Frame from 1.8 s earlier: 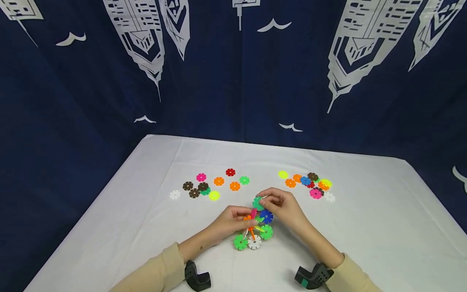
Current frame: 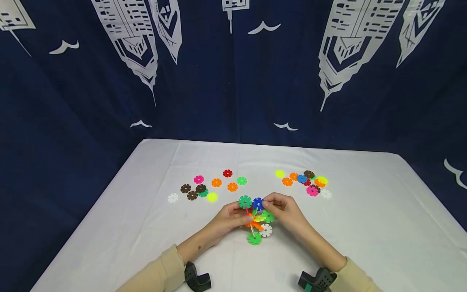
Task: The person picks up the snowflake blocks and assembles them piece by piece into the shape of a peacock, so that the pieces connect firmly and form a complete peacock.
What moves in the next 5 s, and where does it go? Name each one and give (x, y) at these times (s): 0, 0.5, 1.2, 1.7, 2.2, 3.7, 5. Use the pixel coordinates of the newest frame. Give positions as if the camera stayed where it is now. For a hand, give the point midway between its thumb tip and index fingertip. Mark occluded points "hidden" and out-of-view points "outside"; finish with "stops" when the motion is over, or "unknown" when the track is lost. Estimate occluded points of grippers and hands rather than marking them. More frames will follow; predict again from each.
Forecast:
multicolored snowflake block assembly: (256, 222) (254, 222) (254, 226) (253, 225) (251, 210) (251, 234) (254, 226)
teal snowflake block: (245, 202) (243, 201) (247, 203) (247, 200) (237, 191) (256, 210) (248, 204)
pink snowflake block: (312, 191) (312, 191) (312, 191) (312, 191) (310, 190) (260, 199) (247, 193)
left hand: (258, 212) (259, 214) (260, 221) (259, 218) (254, 206) (256, 223) (257, 219)
right hand: (267, 204) (264, 203) (255, 202) (258, 196) (313, 185) (264, 195) (316, 192)

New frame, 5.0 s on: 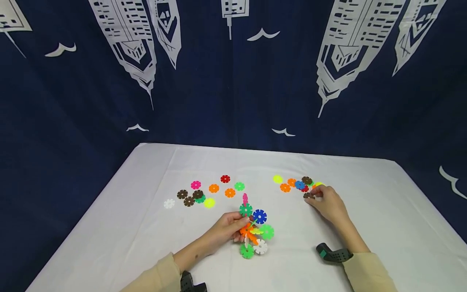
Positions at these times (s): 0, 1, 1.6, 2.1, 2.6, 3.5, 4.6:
multicolored snowflake block assembly: (252, 233) (250, 237) (251, 239) (252, 229) (249, 225) (247, 232) (240, 231)
pink snowflake block: (245, 199) (251, 202) (249, 205) (239, 198) (235, 194) (239, 198) (242, 198)
brown snowflake block: (309, 195) (259, 204) (256, 208) (247, 199) (241, 195) (246, 200) (248, 201)
white snowflake block: (322, 201) (322, 201) (322, 201) (320, 201) (318, 201) (263, 201) (256, 207)
left hand: (255, 225) (254, 227) (252, 230) (254, 220) (252, 214) (254, 220) (250, 218)
right hand: (315, 198) (267, 201) (264, 206) (290, 186) (321, 195) (271, 195) (264, 207)

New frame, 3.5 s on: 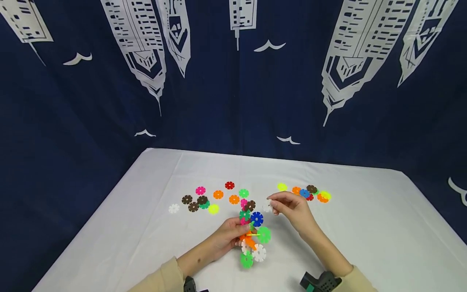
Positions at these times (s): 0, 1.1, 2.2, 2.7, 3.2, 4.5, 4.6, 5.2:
pink snowflake block: (244, 204) (247, 204) (238, 202) (239, 203) (239, 204) (233, 203) stops
brown snowflake block: (251, 205) (252, 207) (244, 202) (244, 203) (245, 204) (240, 203) stops
white snowflake block: (268, 207) (261, 213) (257, 205) (258, 205) (258, 208) (252, 201) stops
orange snowflake block: (289, 194) (289, 194) (290, 196) (268, 207) (260, 213) (258, 204) stops
yellow snowflake block: (325, 195) (325, 195) (325, 195) (325, 195) (325, 195) (323, 197) (324, 198) (309, 193)
right hand: (276, 201) (269, 213) (294, 196) (277, 206) (268, 214) (329, 198) (330, 198) (318, 194)

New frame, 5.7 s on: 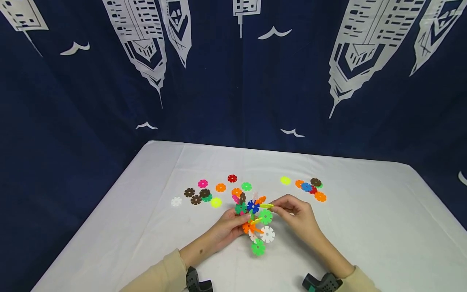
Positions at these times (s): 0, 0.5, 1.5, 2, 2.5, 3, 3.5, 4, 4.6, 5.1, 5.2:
multicolored snowflake block assembly: (253, 225) (252, 227) (252, 228) (254, 229) (253, 227) (252, 230) (253, 229) (252, 228) (244, 221) (243, 236) (243, 236)
teal snowflake block: (241, 209) (240, 209) (240, 210) (240, 211) (219, 194) stops
pink snowflake block: (236, 198) (235, 198) (236, 199) (237, 201) (220, 202) stops
brown snowflake block: (242, 198) (242, 198) (243, 199) (243, 200) (231, 202) stops
white snowflake block: (255, 197) (255, 198) (254, 199) (253, 200) (254, 198) (251, 204) (251, 202) (251, 201) (251, 194) (260, 211) (261, 210)
orange snowflake block: (260, 200) (260, 201) (260, 202) (259, 202) (260, 202) (258, 207) (258, 207) (258, 206) (257, 200) (263, 221) (263, 221)
yellow snowflake block: (266, 206) (264, 207) (263, 210) (263, 211) (262, 210) (259, 213) (259, 213) (257, 213) (256, 207) (258, 229) (259, 229)
left hand: (258, 213) (258, 214) (258, 212) (259, 216) (257, 213) (254, 214) (251, 210) (250, 210) (246, 215) (247, 228) (246, 229)
right hand: (278, 208) (277, 211) (274, 213) (272, 213) (272, 213) (271, 219) (270, 218) (267, 218) (265, 209) (237, 203) (235, 204)

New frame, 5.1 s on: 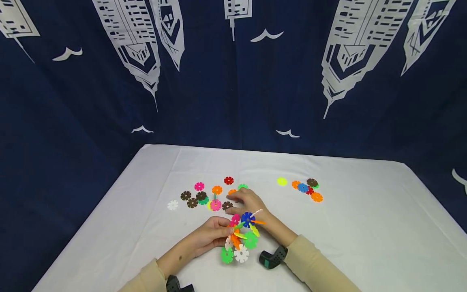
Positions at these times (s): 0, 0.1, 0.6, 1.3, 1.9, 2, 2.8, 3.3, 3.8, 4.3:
brown snowflake block: (227, 205) (227, 204) (244, 207) (250, 209) (248, 214) (247, 214) (247, 212) (248, 211) (247, 212) (247, 215)
white snowflake block: (256, 213) (257, 212) (263, 222) (265, 220) (266, 225) (266, 225) (265, 222) (265, 222) (265, 223) (266, 227)
orange snowflake block: (259, 222) (259, 222) (264, 232) (266, 230) (267, 234) (266, 233) (266, 231) (266, 231) (266, 231) (266, 235)
yellow snowflake block: (254, 230) (255, 230) (258, 238) (258, 235) (260, 239) stops
right hand: (234, 205) (231, 205) (249, 203) (255, 204) (253, 211) (253, 211) (254, 208) (254, 208) (253, 210) (253, 214)

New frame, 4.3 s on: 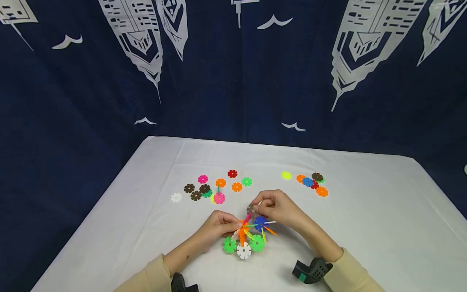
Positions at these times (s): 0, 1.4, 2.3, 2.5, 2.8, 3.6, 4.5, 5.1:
multicolored snowflake block assembly: (246, 234) (245, 230) (243, 231) (242, 233) (241, 234) (245, 224) stops
brown snowflake block: (252, 210) (251, 205) (251, 207) (250, 208) (250, 209) (247, 199) stops
white snowflake block: (270, 222) (270, 216) (268, 217) (269, 220) (269, 223) (265, 204) stops
orange snowflake block: (271, 230) (270, 225) (268, 227) (267, 230) (267, 233) (267, 213) stops
yellow snowflake block: (263, 234) (263, 230) (260, 232) (259, 235) (259, 238) (261, 220) stops
light green snowflake block: (247, 182) (259, 193) (256, 197) (255, 198) (253, 200) (249, 190) stops
orange snowflake block: (236, 187) (236, 187) (236, 187) (236, 187) (236, 187) (234, 187) (255, 189) (257, 193)
right hand: (257, 209) (267, 190) (264, 195) (263, 196) (261, 198) (233, 188) (257, 190) (265, 192)

